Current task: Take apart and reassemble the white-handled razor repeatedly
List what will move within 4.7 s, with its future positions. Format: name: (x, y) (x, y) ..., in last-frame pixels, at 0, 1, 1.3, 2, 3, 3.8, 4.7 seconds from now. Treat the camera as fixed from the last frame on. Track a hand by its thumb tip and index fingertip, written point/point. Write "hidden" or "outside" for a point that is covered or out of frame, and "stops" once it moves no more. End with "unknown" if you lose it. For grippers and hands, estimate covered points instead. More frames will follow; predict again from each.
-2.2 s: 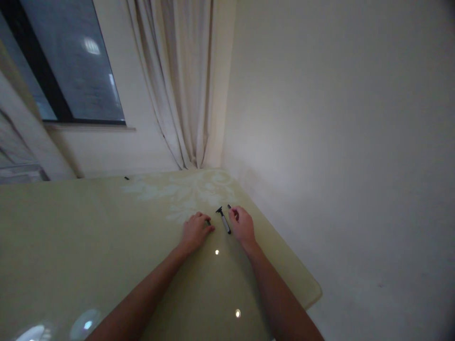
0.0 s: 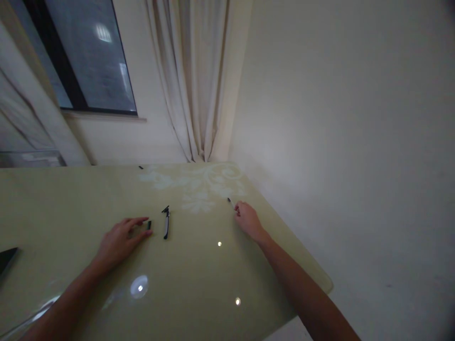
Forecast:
white and black razor handle: (167, 224) (167, 224) (165, 221) (166, 224) (206, 226) (203, 233) (234, 207)
green razor cartridge: (165, 208) (165, 208) (163, 208) (164, 209) (196, 222) (195, 233) (207, 221)
white toothbrush with dark bristles: (234, 207) (192, 216) stops
left hand: (148, 227)/(146, 220) (162, 235)/(154, 245) (163, 227)/(157, 238) (170, 228)/(161, 236) (194, 229)/(192, 213) (198, 242)/(200, 226) (210, 229)/(209, 216)
right hand: (237, 214)/(232, 212) (208, 223)/(207, 221) (213, 219)/(213, 222) (209, 225)/(209, 229) (203, 230)/(200, 234) (203, 236)/(206, 247) (238, 196)/(233, 214)

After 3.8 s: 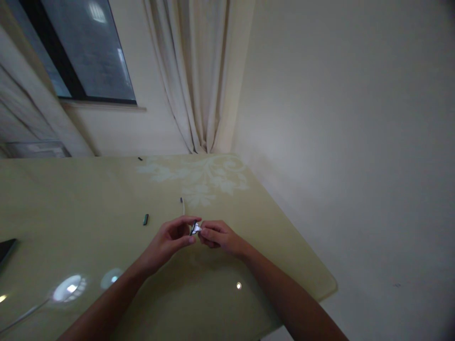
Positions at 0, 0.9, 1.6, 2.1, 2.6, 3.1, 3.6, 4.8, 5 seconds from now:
white and black razor handle: (201, 228) (235, 201) (251, 197) (233, 206) (219, 215) (212, 231) (214, 227) (209, 227) (203, 225)
green razor cartridge: (146, 220) (146, 220) (146, 220) (145, 219) (163, 224) (194, 232) hidden (196, 241) (190, 229)
green razor cartridge: (193, 228) (207, 215) (233, 207) stops
left hand: (196, 237)/(200, 220) (210, 223)/(210, 210) (225, 210)/(223, 199) (148, 224)/(148, 215) (171, 225)/(177, 214) (185, 242)/(198, 223) (186, 245)/(201, 229) (200, 248)/(200, 229) (194, 237)/(193, 222)
right hand: (201, 231)/(205, 242) (239, 190)/(234, 208) (257, 184)/(249, 202) (238, 193)/(231, 212) (208, 213)/(209, 222) (191, 241)/(199, 234) (198, 227)/(201, 231) (196, 231)/(200, 241) (204, 218)/(195, 237)

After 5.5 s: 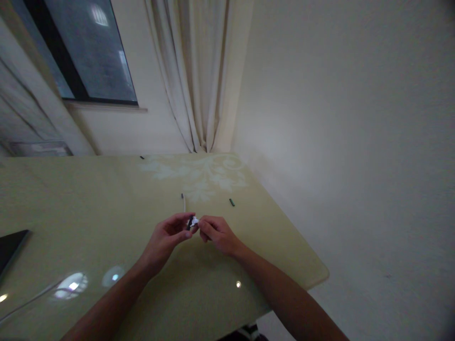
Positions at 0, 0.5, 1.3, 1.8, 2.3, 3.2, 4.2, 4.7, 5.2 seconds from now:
white and black razor handle: (198, 223) (198, 225) (198, 226) (198, 226) (241, 191) (244, 204) stops
green razor cartridge: (190, 223) (191, 224) (192, 225) (191, 225) (234, 185) (237, 192) stops
green razor cartridge: (232, 202) (232, 202) (232, 202) (232, 202) (232, 202) hidden (201, 208) (197, 210) (204, 221)
white toothbrush with dark bristles: (184, 205) (184, 205) (184, 205) (184, 205) (185, 210) (230, 193) (215, 200) (209, 198) (214, 201)
left hand: (194, 232)/(193, 215) (195, 233)/(195, 216) (197, 234)/(196, 218) (196, 233)/(196, 218) (187, 220)/(183, 222) (222, 208)/(220, 213) (203, 214)/(200, 202) (198, 214)/(194, 206) (203, 225)/(200, 222)
right hand: (199, 221)/(192, 235) (199, 224)/(195, 238) (197, 227)/(206, 240) (196, 227)/(203, 239) (236, 190)/(237, 194) (223, 193)/(223, 204) (204, 207)/(206, 215) (199, 210)/(202, 213) (201, 214)/(204, 218)

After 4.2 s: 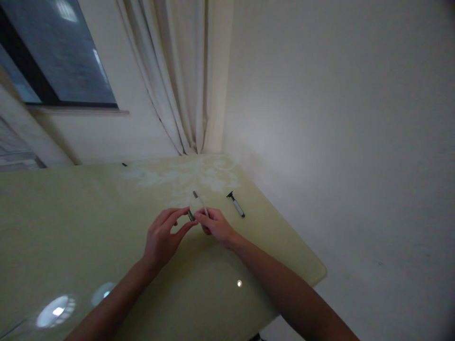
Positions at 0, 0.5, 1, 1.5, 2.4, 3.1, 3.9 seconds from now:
green razor cartridge: (191, 216) (187, 217) (196, 229) (194, 230) (180, 218) stops
white toothbrush with dark bristles: (204, 207) (200, 205) (204, 208) (203, 209) (195, 217) stops
left hand: (194, 221)/(190, 209) (189, 221)/(184, 213) (196, 233)/(192, 230) (195, 234)/(194, 220) (184, 222)/(181, 212) stops
right hand: (194, 214)/(198, 222) (190, 217)/(194, 220) (192, 222)/(197, 225) (188, 226)/(192, 228) (198, 219)/(199, 225) stops

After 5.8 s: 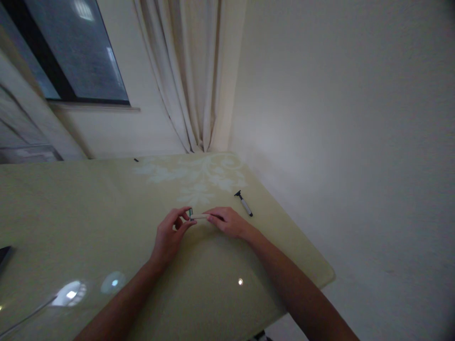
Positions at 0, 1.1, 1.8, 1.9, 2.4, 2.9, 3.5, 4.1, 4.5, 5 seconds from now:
right hand: (207, 219)/(200, 217) (210, 215)/(204, 212) (210, 212)/(205, 209) (209, 213)/(202, 211) (209, 212)/(204, 210) (207, 216)/(201, 213) stops

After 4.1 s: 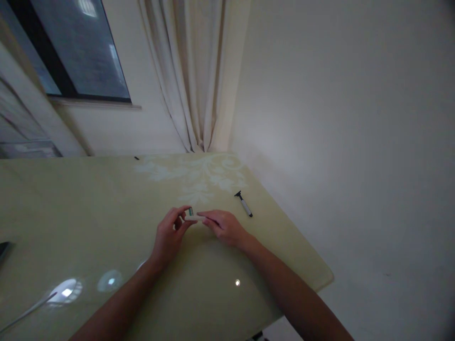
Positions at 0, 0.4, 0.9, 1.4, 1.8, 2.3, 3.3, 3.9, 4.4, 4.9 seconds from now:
green razor cartridge: (191, 212) (190, 212) (190, 213) (189, 212) (191, 213) (191, 212) (229, 203) (227, 204) (228, 204) (226, 209)
white toothbrush with dark bristles: (200, 219) (202, 214) (207, 211) (207, 212) (209, 212) (211, 210) (268, 196) (265, 198) stops
left hand: (194, 216)/(191, 207) (193, 216)/(190, 207) (193, 216)/(190, 207) (192, 216)/(189, 206) (194, 216)/(190, 207) (194, 215)/(191, 207) (233, 205)/(228, 200) (229, 207)/(227, 201) (229, 206)/(226, 202) (234, 212)/(228, 207)
right hand: (206, 217)/(198, 211) (207, 216)/(200, 211) (208, 214)/(201, 210) (208, 215)/(202, 211) (208, 215)/(203, 209) (209, 212)/(205, 208) (257, 200)/(254, 199) (256, 202)/(253, 200) (250, 194)/(250, 194) (245, 197)/(244, 196)

